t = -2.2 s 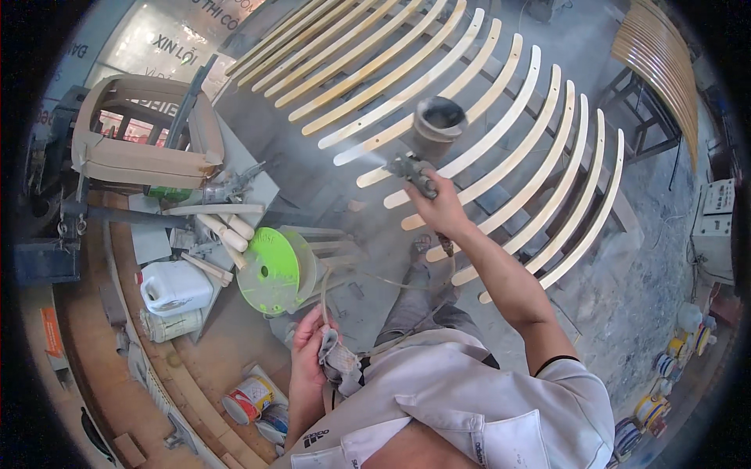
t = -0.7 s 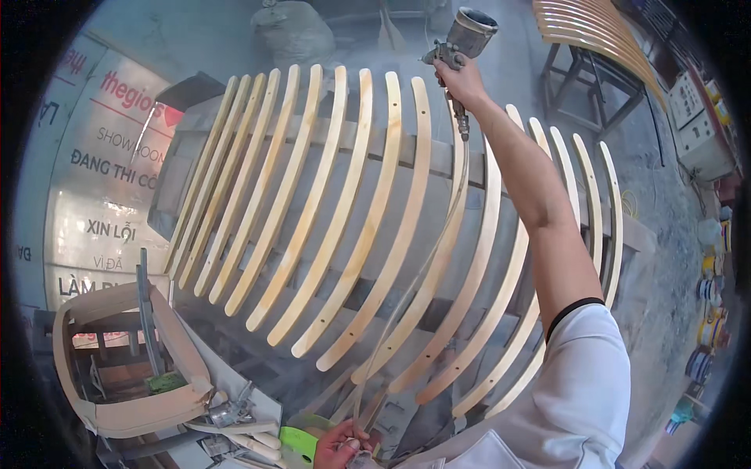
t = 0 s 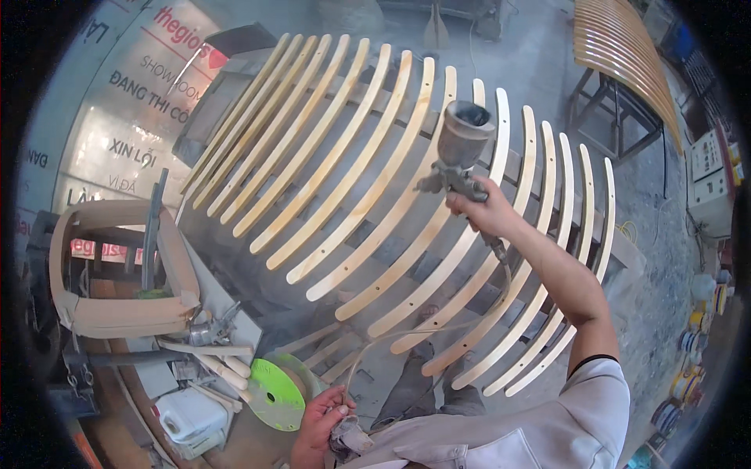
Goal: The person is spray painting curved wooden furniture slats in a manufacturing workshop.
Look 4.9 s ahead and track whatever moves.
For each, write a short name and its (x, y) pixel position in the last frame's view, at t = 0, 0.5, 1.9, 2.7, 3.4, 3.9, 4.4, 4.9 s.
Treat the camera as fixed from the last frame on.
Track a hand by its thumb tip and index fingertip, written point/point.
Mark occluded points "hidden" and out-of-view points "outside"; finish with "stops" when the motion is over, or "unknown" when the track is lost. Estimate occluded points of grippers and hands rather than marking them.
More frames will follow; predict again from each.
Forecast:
metal spray gun with paint cup: (458, 162) (449, 56) (292, 219) (203, 172) (302, 32) (330, 8) (343, 44) (368, 14)
thin beige air hose: (417, 332) (413, 275) (313, 370) (225, 293) (282, 190) (295, 169) (313, 212) (295, 163)
left hand: (344, 410)/(343, 388) (341, 401)/(344, 381) (281, 429)/(271, 403) (210, 358)/(212, 339) (216, 305)/(227, 308) (230, 285)/(239, 291) (209, 298)/(219, 300) (213, 261)/(222, 282)
right hand: (449, 194)/(453, 194) (431, 79)/(434, 78) (294, 264)/(299, 258) (202, 199)/(205, 192) (290, 46)/(294, 49) (311, 25)/(320, 24) (333, 59)/(338, 61) (347, 27)/(352, 28)

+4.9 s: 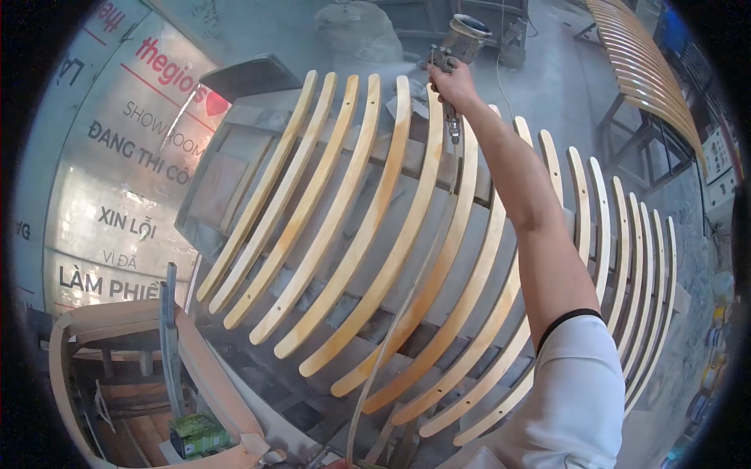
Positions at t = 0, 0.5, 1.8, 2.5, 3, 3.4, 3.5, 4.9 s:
metal spray gun with paint cup: (454, 53) (517, 143) (323, 162) (303, 241) (615, 203) (538, 426) (515, 436) (610, 125)
thin beige air hose: (406, 303) (424, 414) (309, 416) (344, 446) (493, 436) outside outside (552, 358)
right hand: (426, 69)/(430, 71) (504, 173)/(505, 174) (304, 214)/(309, 203) (305, 290)/(307, 262) (591, 237)/(587, 224) (522, 461)/(522, 451) outside/(505, 461) (587, 135)/(584, 134)

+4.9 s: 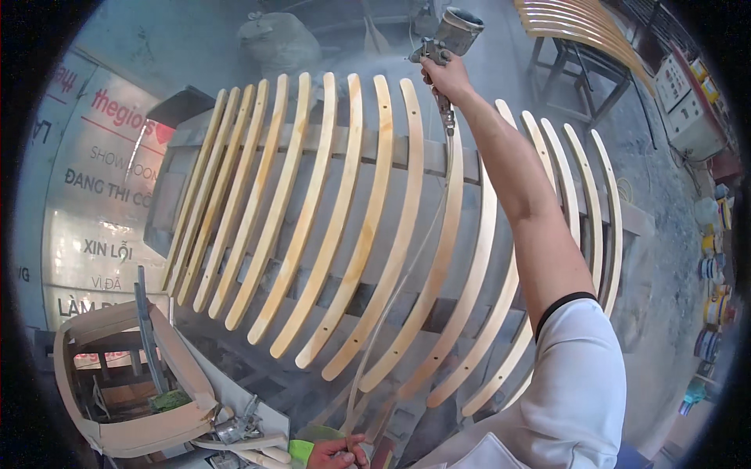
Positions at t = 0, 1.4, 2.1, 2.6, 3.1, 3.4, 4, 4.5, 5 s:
metal spray gun with paint cup: (446, 45) (500, 111) (506, 96) (513, 258) (518, 111) (504, 71) (548, 232) (473, 385) (443, 393)
thin beige air hose: (402, 281) (472, 371) (468, 352) (484, 425) (493, 352) (497, 324) (481, 432) outside outside
left hand: (351, 456)/(364, 454) outside outside outside outside outside outside outside outside
right hand: (418, 63)/(421, 64) (476, 132)/(475, 133) (489, 121)/(490, 124) (518, 300)/(510, 291) (500, 130)/(497, 131) (480, 87)/(479, 89) (535, 266)/(532, 269) (462, 420)/(466, 415) (429, 422)/(434, 415)

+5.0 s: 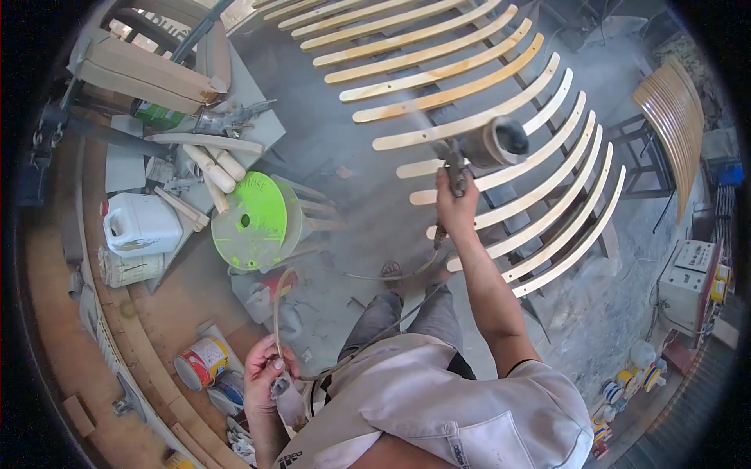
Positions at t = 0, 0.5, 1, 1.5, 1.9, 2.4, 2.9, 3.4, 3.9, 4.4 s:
metal spray gun with paint cup: (473, 150) (410, 168) (546, 201) (482, 196) (571, 170) (600, 128) (612, 95) (592, 129) (480, 186) (527, 226)
thin beige air hose: (334, 273) (326, 290) (395, 275) (400, 284) (456, 257) (506, 221) (532, 197) (480, 256) (394, 320) (405, 322)
left hand: (280, 364)/(275, 335) (278, 357)/(274, 330) (312, 355)/(308, 325) (341, 348)/(331, 316) (376, 335)/(365, 305) (445, 321)/(429, 295) (489, 317)/(470, 287) (406, 365)/(395, 346) (349, 407)/(344, 386) (345, 402)/(344, 381)
right hand: (440, 173)/(443, 175) (390, 204)/(394, 201) (512, 213)/(512, 216) (463, 233)/(467, 227) (550, 181)/(547, 180) (584, 128)/(581, 129) (597, 89)/(595, 90) (576, 140)/(573, 142) (458, 222)/(457, 216) (502, 248)/(502, 250)

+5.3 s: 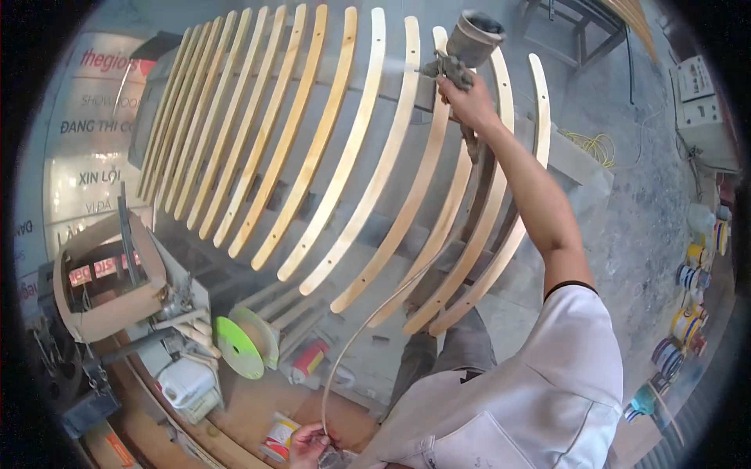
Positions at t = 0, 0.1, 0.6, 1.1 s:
metal spray gun with paint cup: (462, 59) (459, 39) (445, 9) (389, 222)
thin beige air hose: (393, 295) (395, 282) (389, 266) (359, 383)
left hand: (325, 438)/(322, 424) (327, 434)/(325, 421) (333, 433)/(332, 416) (332, 454)/(329, 443)
right hand: (439, 81)/(444, 86) (435, 57)/(439, 58) (420, 28)/(426, 27) (374, 261)/(383, 252)

